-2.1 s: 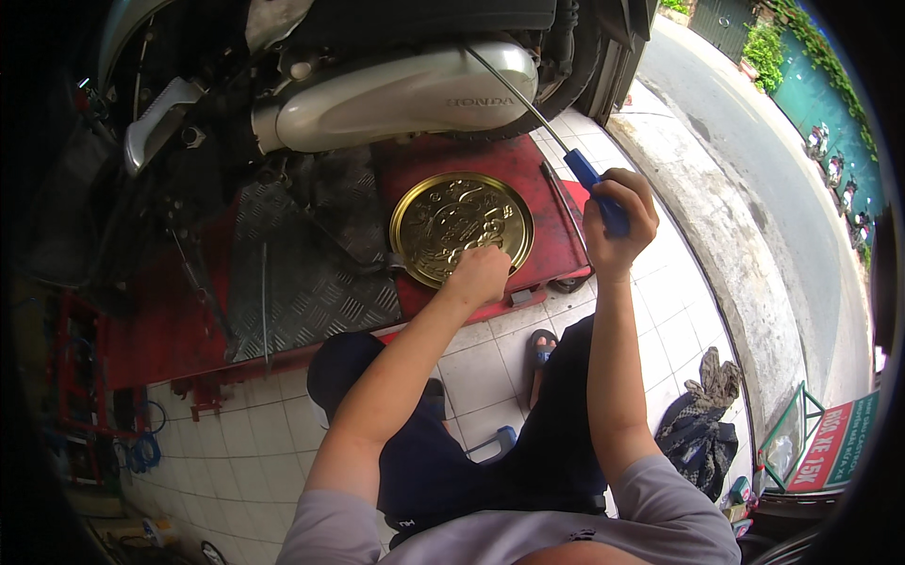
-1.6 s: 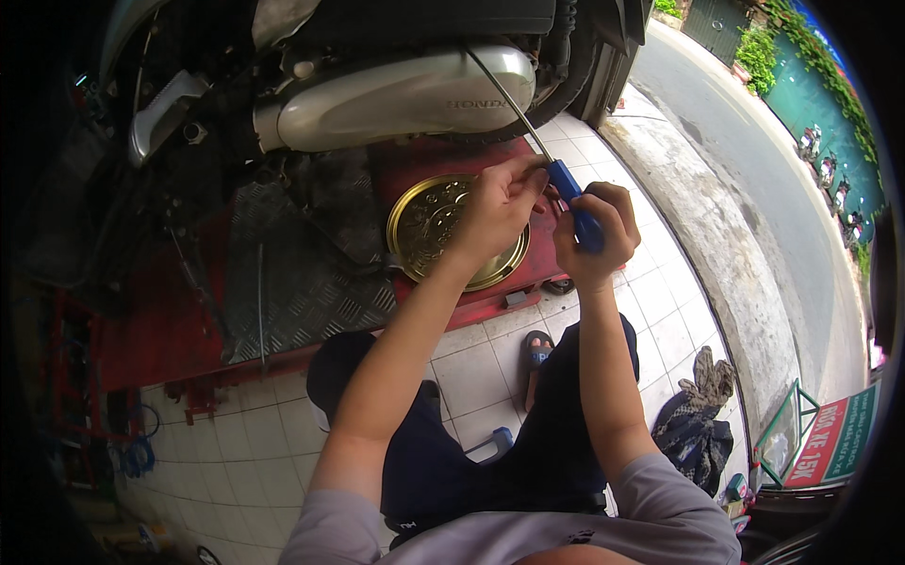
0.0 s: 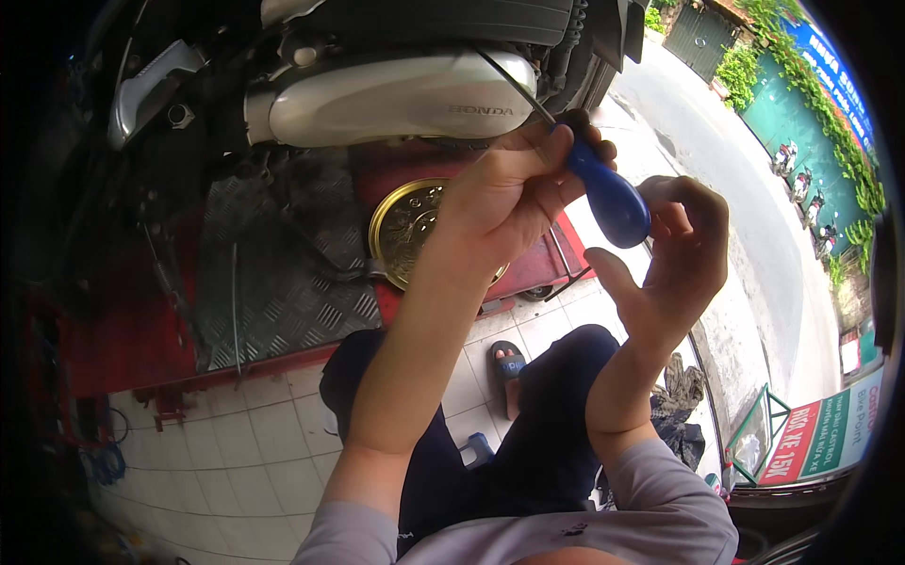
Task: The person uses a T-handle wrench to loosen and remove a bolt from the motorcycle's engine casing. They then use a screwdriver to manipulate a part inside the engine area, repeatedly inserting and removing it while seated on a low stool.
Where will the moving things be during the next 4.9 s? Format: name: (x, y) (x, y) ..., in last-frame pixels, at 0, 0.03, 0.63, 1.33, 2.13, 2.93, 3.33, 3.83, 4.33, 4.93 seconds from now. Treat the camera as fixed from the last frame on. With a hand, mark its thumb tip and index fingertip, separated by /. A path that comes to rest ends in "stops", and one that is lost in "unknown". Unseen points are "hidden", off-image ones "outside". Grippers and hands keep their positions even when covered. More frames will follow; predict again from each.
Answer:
blue-handled screwdriver: (583, 160) (584, 159) (600, 143) (580, 144) (592, 155) (586, 161) (596, 145) (596, 156) (597, 160) (596, 163)
left hand: (552, 122)/(586, 123) (553, 122)/(587, 121) (575, 123)/(605, 127) (597, 147)/(603, 152) (575, 137)/(596, 131) (559, 134)/(585, 134) (549, 116)/(588, 137) (560, 135)/(594, 136) (581, 144)/(598, 134) (578, 143)/(601, 134)
right hand: (586, 241)/(655, 190) (588, 237)/(654, 193) (612, 216)/(662, 177) (622, 234)/(639, 205) (601, 238)/(652, 183) (589, 251)/(629, 195) (616, 226)/(649, 175) (604, 234)/(639, 193) (611, 229)/(635, 183) (603, 222)/(642, 164)

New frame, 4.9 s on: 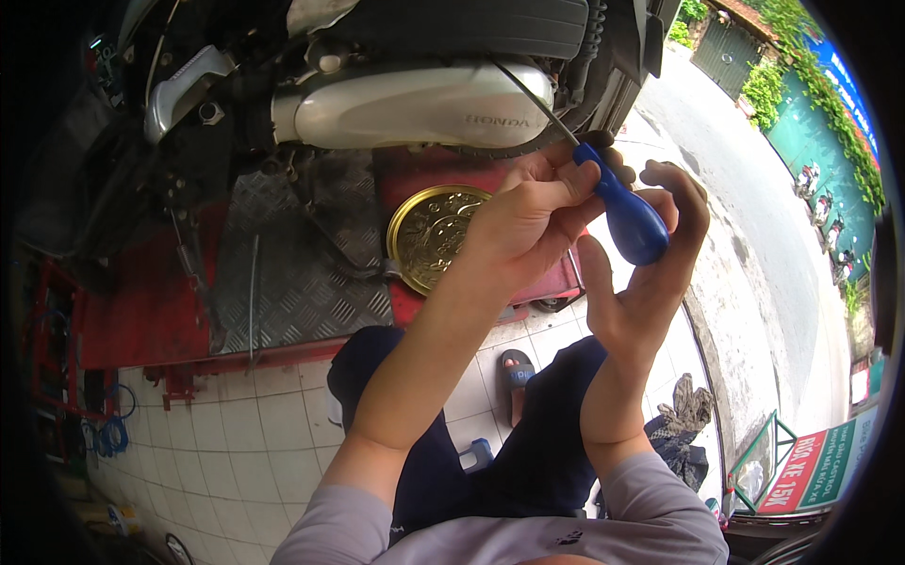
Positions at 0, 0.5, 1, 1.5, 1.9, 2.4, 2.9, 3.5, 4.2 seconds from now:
blue-handled screwdriver: (600, 175) (603, 174) (602, 177) (603, 178) (598, 179) (598, 181) (601, 172) (598, 180) (619, 171)
left hand: (583, 155)/(608, 146) (590, 155)/(612, 148) (589, 159)/(608, 151) (589, 152)/(606, 156) (582, 147)/(602, 143) (579, 140)/(598, 147) (575, 140)/(599, 146) (565, 141)/(578, 136) (491, 83)/(454, 53)
right hand: (603, 233)/(642, 177) (609, 213)/(666, 163) (618, 220)/(657, 172) (617, 210)/(647, 181) (596, 223)/(628, 189) (589, 229)/(632, 188) (612, 224)/(634, 189) (611, 214)/(630, 187) (617, 197)/(642, 179)

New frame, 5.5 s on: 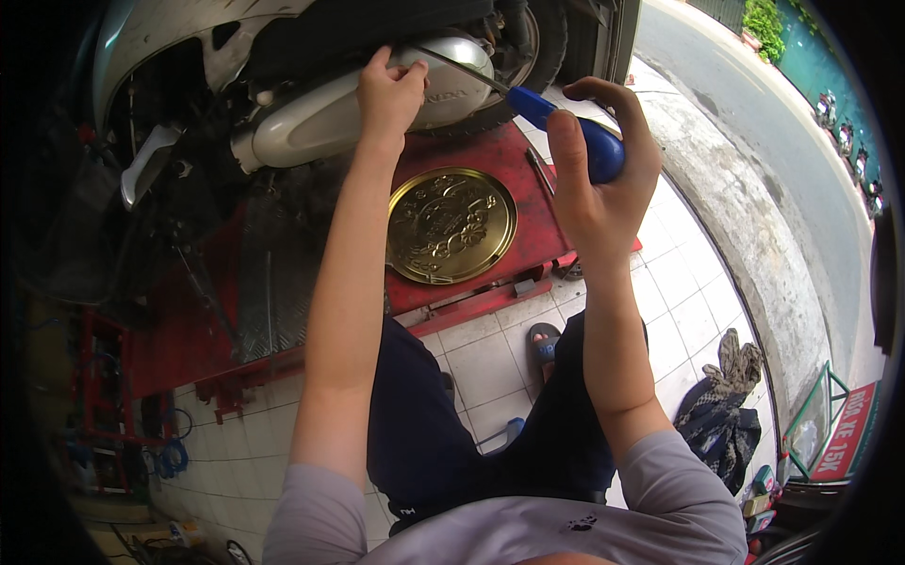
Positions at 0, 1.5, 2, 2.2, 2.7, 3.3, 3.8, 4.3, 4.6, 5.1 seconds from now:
blue-handled screwdriver: (532, 107) (588, 161) (563, 173) (561, 174) (567, 165) (633, 81) (617, 89) (617, 90) (596, 93) (612, 87)
small metal screw: hidden (487, 217) (491, 249) (493, 253) (489, 246) (494, 230) hidden hidden hidden hidden
left hand: (426, 62)/(384, 48) (486, 221)/(484, 209) (484, 254)/(486, 242) (485, 258)/(486, 245) (484, 257)/(488, 244) (500, 239)/(502, 224) (548, 137)/(539, 77) (573, 101)/(560, 52) (572, 60)/(591, 91) (580, 52)/(600, 64)
right hand: (552, 119)/(576, 96) (610, 120)/(611, 136) (569, 120)/(583, 146) (565, 118)/(584, 146) (580, 114)/(592, 138) (657, 98)/(659, 92) (642, 103)/(642, 98) (645, 105)/(644, 100) (609, 111)/(626, 107) (631, 138)/(664, 110)

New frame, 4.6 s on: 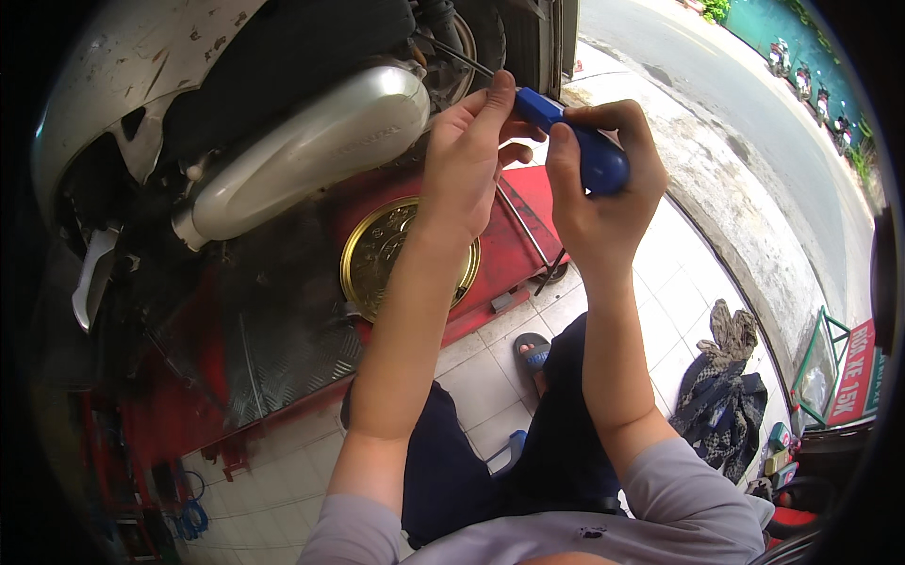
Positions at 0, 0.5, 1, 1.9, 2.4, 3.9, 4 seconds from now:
blue-handled screwdriver: (537, 110) (555, 100) (570, 103) (561, 109) (559, 105) (553, 90) (553, 93)
left hand: (504, 75)/(532, 106) (512, 64)/(538, 73) (548, 84)/(569, 77) (528, 93)/(566, 92) (549, 96)/(562, 85) (513, 78)/(547, 75) (509, 68)/(548, 78)
right hand: (555, 131)/(575, 122) (584, 159)/(620, 121) (605, 161)/(641, 121) (619, 184)/(635, 120) (638, 177)/(649, 128) (603, 157)/(630, 112) (612, 156)/(629, 115)

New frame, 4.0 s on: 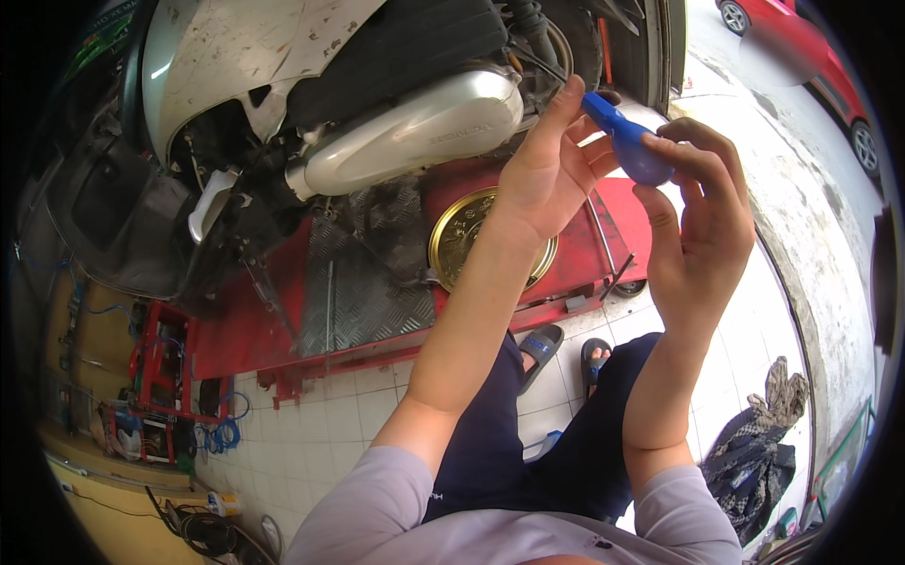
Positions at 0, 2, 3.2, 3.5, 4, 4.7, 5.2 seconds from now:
blue-handled screwdriver: (604, 116) (609, 127) (609, 126) (610, 122) (616, 126) (645, 120) (641, 128)
left hand: (572, 90)/(609, 101) (566, 104)/(605, 100) (569, 102)/(599, 99) (570, 96)/(603, 97) (577, 108)/(612, 102) (514, 57)/(532, 52) (502, 31)/(511, 26)
right hand: (648, 176)/(660, 141) (628, 183)/(647, 145) (628, 185)/(644, 125) (631, 175)/(665, 139) (632, 157)/(674, 131) (672, 140)/(722, 110) (671, 138)/(691, 120)

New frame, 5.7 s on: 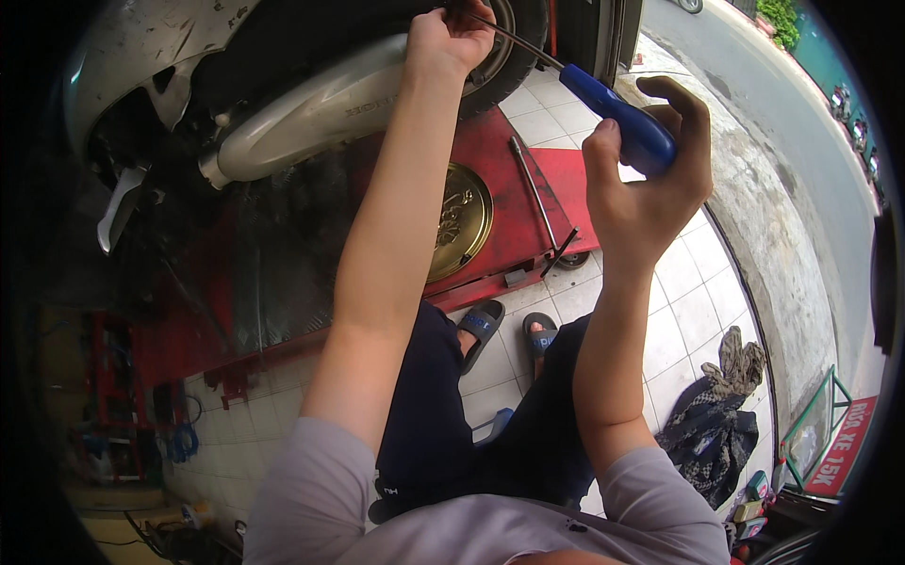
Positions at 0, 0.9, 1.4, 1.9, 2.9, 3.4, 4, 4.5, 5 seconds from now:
blue-handled screwdriver: (587, 89) (590, 104) (638, 151) (548, 154) (693, 86) (534, 42) (520, 30) outside outside
small metal screw: (461, 11) (443, 14) (468, 199) (435, 213) hidden hidden hidden hidden hidden
left hand: (439, 6)/outside (436, 10)/(443, 2) (465, 193)/(472, 190) (433, 210)/(440, 205) (419, 202)/(421, 191) (503, 26)/(493, 4) (503, 25)/outside outside outside
right hand: (615, 106)/(641, 86) (611, 118)/(653, 113) (673, 116)/(677, 119) (576, 102)/(584, 120) (734, 127)/(722, 99) (544, 87)/(567, 52) (534, 69)/(556, 32) (543, 19)/outside outside

